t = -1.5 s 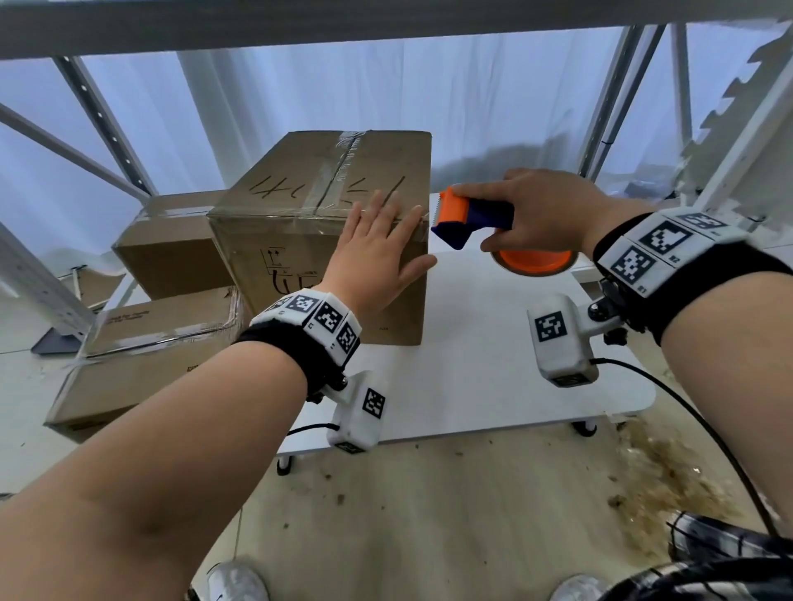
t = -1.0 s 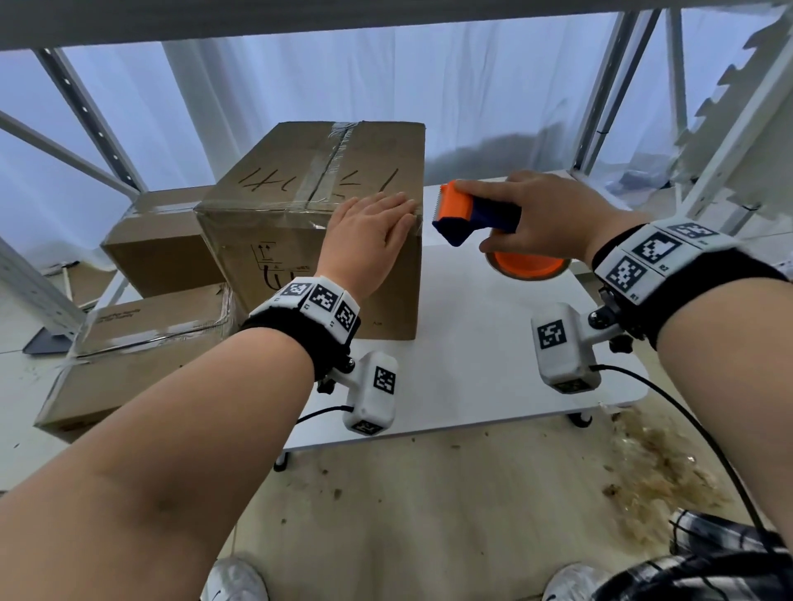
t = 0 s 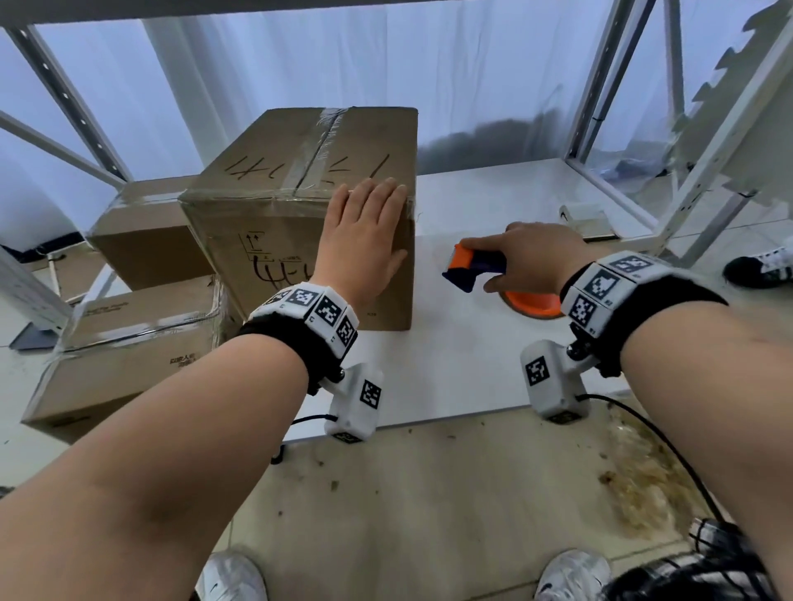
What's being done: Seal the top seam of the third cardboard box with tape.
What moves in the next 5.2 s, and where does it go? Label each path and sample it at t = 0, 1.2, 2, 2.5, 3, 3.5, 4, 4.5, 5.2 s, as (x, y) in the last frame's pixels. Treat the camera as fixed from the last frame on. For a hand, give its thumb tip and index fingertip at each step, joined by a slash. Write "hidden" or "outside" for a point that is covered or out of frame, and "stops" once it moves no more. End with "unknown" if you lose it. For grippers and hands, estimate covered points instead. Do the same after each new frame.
orange and blue tape dispenser: (508, 278) (468, 291) (456, 308) stops
left hand: (406, 249)/(399, 187) (395, 245)/(396, 189) (409, 229)/(412, 175) (430, 226)/(432, 169) (261, 196)/(273, 189) (227, 216)/(232, 190) (224, 208)/(230, 187) (281, 193)/(286, 182) (292, 198)/(299, 181)
right hand: (485, 278)/(460, 239) (458, 278)/(474, 251) (444, 246)/(451, 241) (447, 254)/(478, 191) (352, 201)/(318, 160) (234, 213)/(235, 185) (252, 213)/(247, 182) (300, 189)/(313, 191) (305, 217)/(314, 183)

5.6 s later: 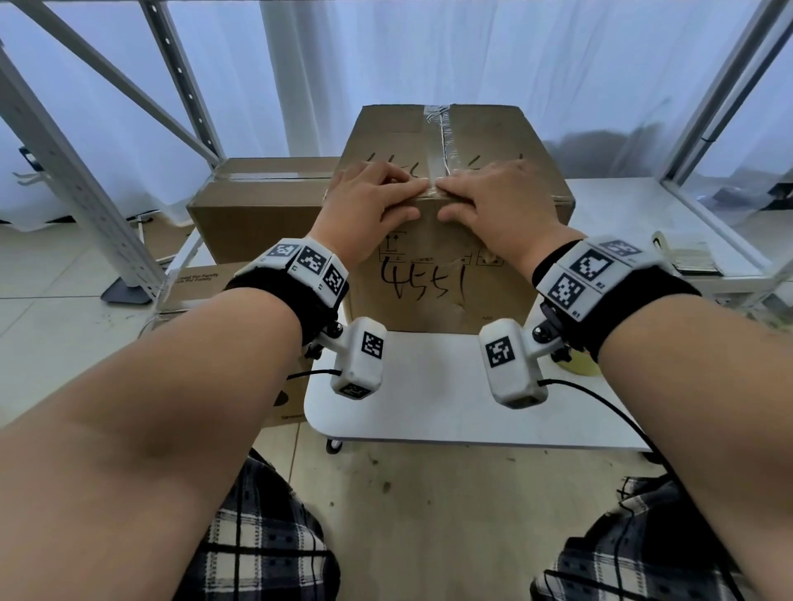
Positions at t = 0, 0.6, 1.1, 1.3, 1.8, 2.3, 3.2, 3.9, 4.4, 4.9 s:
left hand: (415, 207)/(423, 180) (463, 194)/(464, 179) (476, 189)/(470, 178) (500, 199)/(495, 177) (530, 196)/(530, 180) (536, 205)/(539, 182) (566, 208)/(561, 183) (554, 220)/(562, 187) (552, 219)/(549, 179) (547, 221)/(545, 181)
right hand: (438, 208)/(437, 179) (479, 182)/(481, 189) (491, 189)/(486, 171) (534, 159)/(525, 144) (549, 180)/(566, 145) (540, 255)/(587, 191) (607, 248)/(606, 246) (557, 260)/(552, 262) (599, 222)/(587, 186) (565, 211)/(563, 211)

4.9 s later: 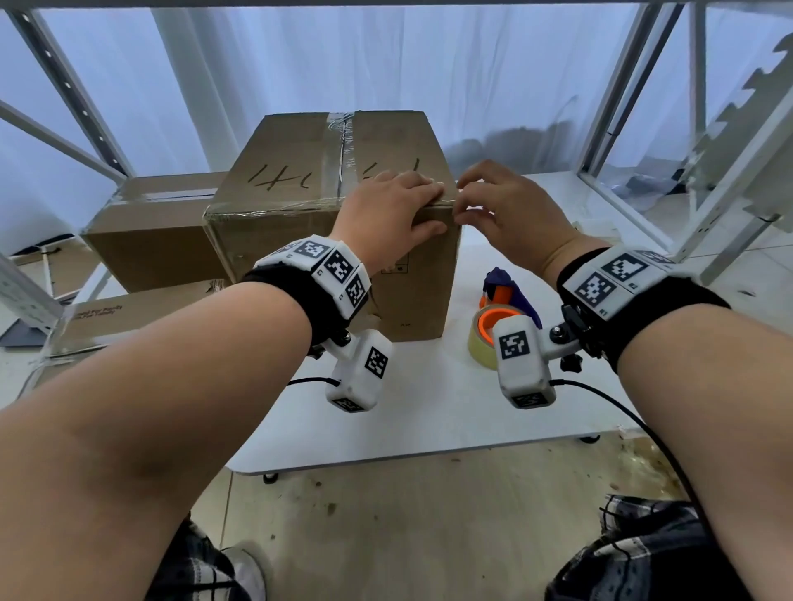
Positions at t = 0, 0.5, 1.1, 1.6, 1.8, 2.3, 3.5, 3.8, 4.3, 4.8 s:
large cardboard box marked 4551: (337, 223) (337, 223) (337, 223) (337, 223) (337, 223) (337, 223) (340, 222) (339, 224) (321, 233) (318, 230)
left hand: (442, 224)/(438, 184) (441, 222)/(437, 184) (440, 220)/(442, 182) (438, 217)/(442, 183) (437, 215)/(440, 183) (433, 205)/(436, 186) (286, 234)/(274, 189) (292, 234)/(277, 189) (393, 263)/(394, 223) (288, 234)/(260, 182)
right hand: (456, 214)/(456, 213) (473, 229)/(463, 225) (455, 227)/(456, 213) (434, 268)/(444, 193) (433, 273)/(442, 193) (444, 230)/(439, 225) (431, 207)/(463, 167) (404, 206)/(458, 190) (401, 156)/(441, 178) (376, 195)/(409, 183)

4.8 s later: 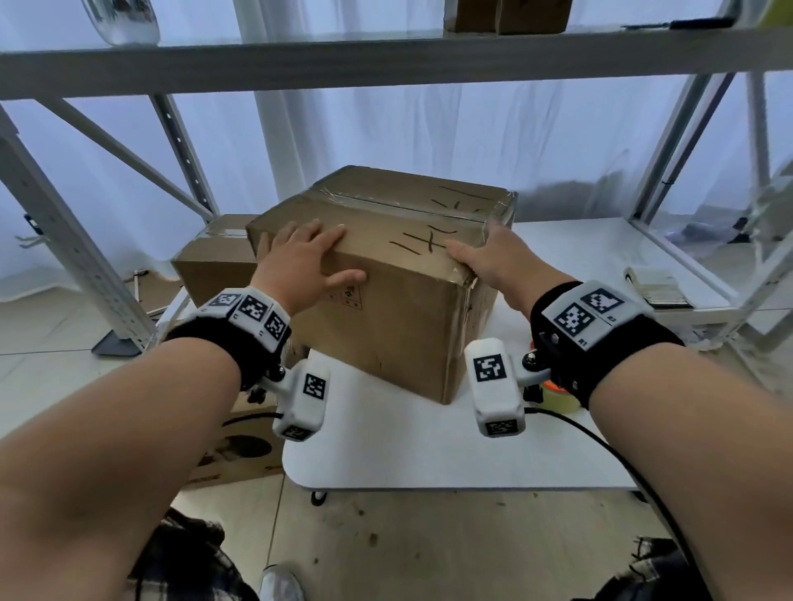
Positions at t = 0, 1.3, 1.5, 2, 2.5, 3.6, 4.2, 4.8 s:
large cardboard box marked 4551: (390, 270) (423, 262) (424, 262) (398, 273) (427, 272) stops
orange and blue tape dispenser: (555, 389) (555, 389) (555, 389) (555, 389) (555, 389) (471, 218) (391, 282) (409, 280)
left hand: (366, 273)/(342, 227) (390, 273)/(394, 255) (340, 252)/(352, 240) (359, 267)/(337, 220) (435, 266)/(405, 236) (375, 254)/(363, 237) (339, 218)/(345, 255) (356, 261)/(357, 267)
right hand: (444, 242)/(472, 231) (423, 235)/(423, 233) (365, 281)/(399, 230) (468, 273)/(459, 244) (555, 308)/(580, 270) (485, 228)/(500, 186) (409, 301)/(400, 250) (419, 311)/(418, 250)

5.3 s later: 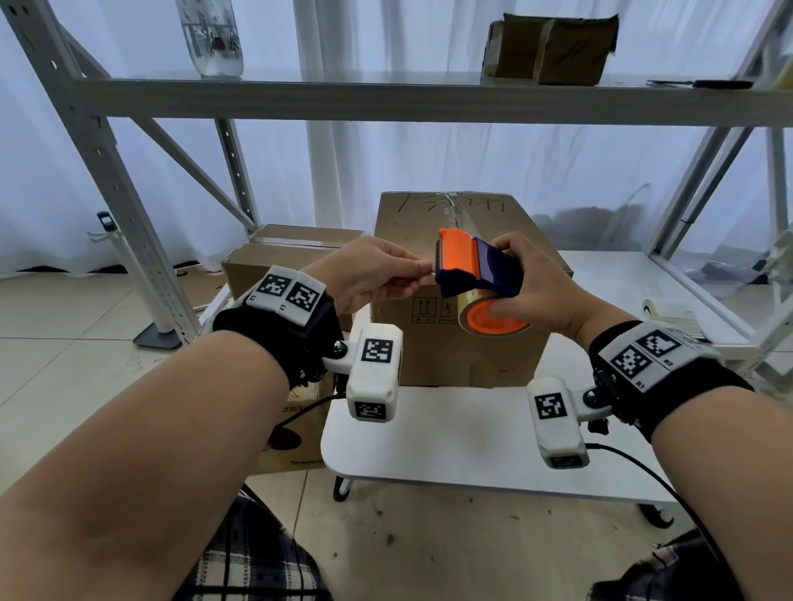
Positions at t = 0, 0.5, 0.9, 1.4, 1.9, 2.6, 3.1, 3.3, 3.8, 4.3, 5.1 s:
orange and blue tape dispenser: (483, 281) (480, 303) (457, 305) (462, 279) (439, 270) (451, 263) (437, 258) (433, 257) (435, 255) (438, 261) (440, 269)
left hand: (427, 270)/(428, 274) (398, 249)/(394, 261) (392, 234)/(380, 244) (329, 238)/(325, 253) (308, 249)/(303, 264) (308, 238)/(304, 251) (327, 246)/(303, 271) (326, 249)/(304, 267) (334, 257)/(310, 270) (351, 281)/(327, 298) (371, 291)/(372, 320)
right hand: (481, 312)/(485, 263) (470, 326)/(474, 277) (439, 312)/(430, 251) (441, 281)/(415, 237) (427, 282)/(397, 225) (434, 266)/(406, 227) (423, 251)/(388, 233) (423, 247)/(386, 234) (425, 245)/(394, 234) (422, 251)/(393, 235) (427, 252)/(396, 237)

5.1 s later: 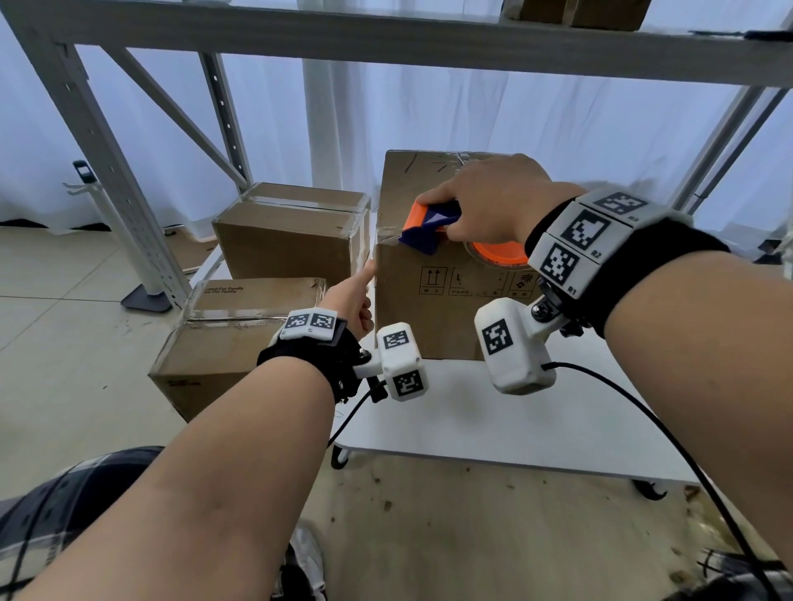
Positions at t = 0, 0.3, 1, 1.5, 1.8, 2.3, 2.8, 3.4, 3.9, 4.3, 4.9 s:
orange and blue tape dispenser: (463, 233) (464, 234) (463, 233) (464, 234) (465, 235) (464, 233) (468, 230) (468, 229) (467, 230) (468, 222) (509, 232)
left hand: (377, 257)/(378, 288) (376, 264)/(376, 292) (371, 247)/(378, 243) (378, 290)/(374, 275) (385, 298)/(377, 258) (387, 265)/(388, 216) (385, 262)/(396, 218) (392, 221)/(397, 230) (393, 235)/(397, 223) (395, 234)/(403, 215) (434, 232)/(443, 210)
right hand: (445, 215)/(410, 197) (447, 216)/(409, 198) (446, 217)/(411, 196) (444, 220)/(414, 198) (444, 221)/(412, 196) (446, 219)/(411, 197) (446, 215)/(412, 194) (441, 215)/(413, 192) (442, 214)/(410, 193) (430, 221)/(401, 191) (475, 229)/(443, 198)

